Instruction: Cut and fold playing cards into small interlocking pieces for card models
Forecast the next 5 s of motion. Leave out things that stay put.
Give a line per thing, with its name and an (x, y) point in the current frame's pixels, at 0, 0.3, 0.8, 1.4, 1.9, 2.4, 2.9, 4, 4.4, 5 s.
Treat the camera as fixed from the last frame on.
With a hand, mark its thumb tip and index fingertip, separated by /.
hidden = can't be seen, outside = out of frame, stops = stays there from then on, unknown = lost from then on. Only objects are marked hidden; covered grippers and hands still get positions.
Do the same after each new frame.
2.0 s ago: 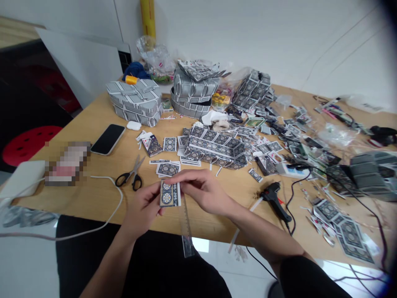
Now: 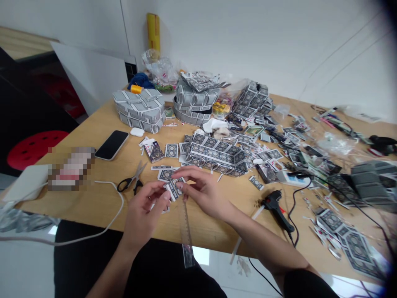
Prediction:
small folded playing card piece: (174, 189) (174, 189) (174, 187) (174, 188) (175, 188) (177, 190) (176, 191) (176, 197) stops
left hand: (169, 191)/(167, 187) (167, 189)/(165, 187) (166, 187)/(164, 185) (168, 190)/(163, 183) (167, 189)/(164, 184) (170, 189)/(172, 193) (171, 191)/(172, 201) (174, 196)/(165, 208) (174, 198)/(164, 208) (180, 204)/(172, 214)
right hand: (176, 186)/(170, 180) (170, 205)/(165, 181) (170, 201)/(167, 179) (170, 201)/(166, 180) (170, 201)/(167, 181) (172, 199)/(166, 183) (172, 201)/(165, 184) (172, 213)/(160, 195) (170, 215)/(158, 195) (173, 216)/(163, 198)

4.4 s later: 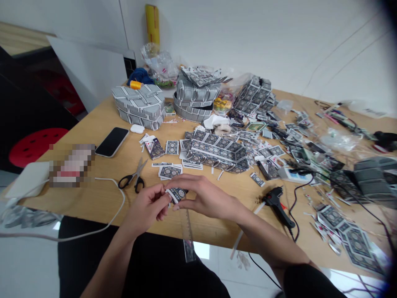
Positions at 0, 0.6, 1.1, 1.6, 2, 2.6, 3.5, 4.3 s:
small folded playing card piece: (177, 195) (179, 195) (179, 195) (180, 192) (178, 189) (173, 211) (174, 280) (189, 256)
left hand: (175, 195)/(165, 204) (181, 201)/(173, 211) (177, 198)/(169, 210) (174, 192)/(173, 207) (175, 195)/(167, 208) (166, 212)/(165, 220) (164, 274)/(166, 289) (178, 232)/(178, 257)
right hand: (171, 211)/(159, 191) (174, 212)/(164, 194) (175, 211)/(163, 194) (174, 205)/(166, 191) (172, 204)/(169, 186) (173, 221)/(176, 214) unknown

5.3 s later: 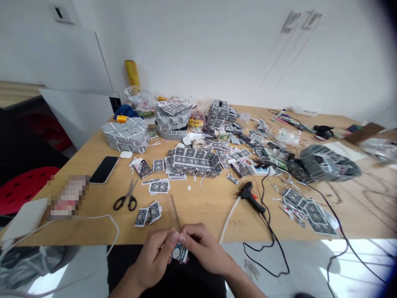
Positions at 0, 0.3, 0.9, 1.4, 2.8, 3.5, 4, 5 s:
small folded playing card piece: (180, 252) (195, 233) (186, 180) (183, 182) (181, 182) (180, 183) (180, 183) hidden
whole black-patterned playing card: (159, 187) (159, 187) (159, 187) (164, 184) (163, 178) (163, 179) (167, 180) (170, 181)
left hand: (176, 232)/(175, 258) (161, 195)/(156, 204) (166, 192)/(166, 181) (169, 190)/(168, 181) (166, 178)/(166, 171) (167, 174)/(162, 171) (167, 176)/(167, 176) (173, 183)/(171, 178)
right hand: (178, 237)/(182, 253) (200, 226)/(192, 233) (183, 181)/(187, 182) (177, 182)/(181, 185) (178, 183)/(180, 178) (178, 182)/(179, 180) (179, 186)/(179, 180) (179, 182)/(180, 183)

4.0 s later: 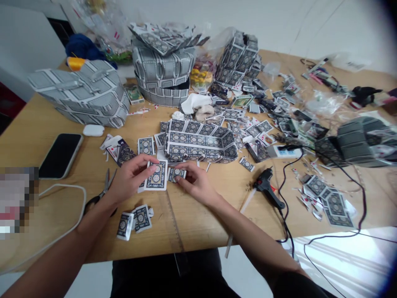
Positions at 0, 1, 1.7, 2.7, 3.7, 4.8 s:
whole black-patterned playing card: (156, 175) (162, 179) (162, 179) (161, 175) (162, 172) (165, 175)
left hand: (158, 168)/(158, 165) (167, 177)/(164, 169) (168, 177)/(169, 170) (164, 178)/(163, 173) (165, 175)/(158, 177) (166, 177)/(157, 183)

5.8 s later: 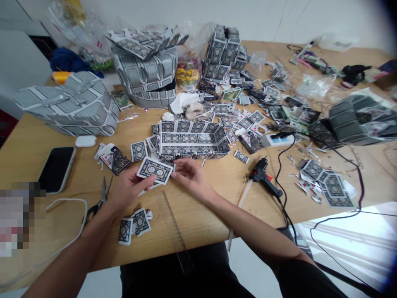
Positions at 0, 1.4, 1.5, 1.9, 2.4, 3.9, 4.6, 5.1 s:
whole black-patterned playing card: (155, 171) (164, 166) stops
left hand: (158, 178)/(152, 182) (162, 183)/(158, 172) (162, 183)/(162, 174) (163, 181)/(164, 173) (162, 181)/(165, 176) (160, 179)/(164, 173) (161, 178)/(161, 177) (161, 178)/(159, 171)
right hand: (170, 176)/(172, 165) (166, 185)/(165, 173) (166, 184)/(165, 173) (167, 182)/(165, 172) (169, 181)/(164, 174) (169, 179)/(166, 176) (167, 180)/(164, 177) (167, 177)/(167, 177)

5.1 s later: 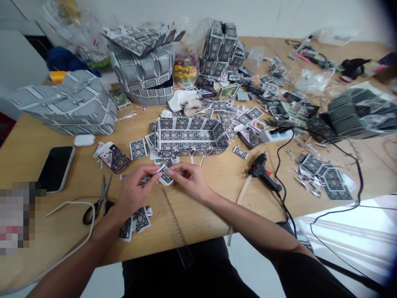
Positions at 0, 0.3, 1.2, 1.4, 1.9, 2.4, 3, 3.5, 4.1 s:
left hand: (160, 175)/(158, 169) (161, 176)/(164, 172) (162, 178)/(164, 174) (161, 177)/(163, 174) (162, 176)/(162, 178) (159, 174)/(159, 175) (158, 172)/(157, 174) stops
right hand: (166, 173)/(166, 174) (166, 173)/(166, 174) (167, 173)/(169, 177) (167, 173)/(169, 178) (168, 174)/(169, 179) (166, 175)/(167, 181) (166, 176)/(167, 181) (167, 174)/(174, 183) (168, 173)/(170, 182)

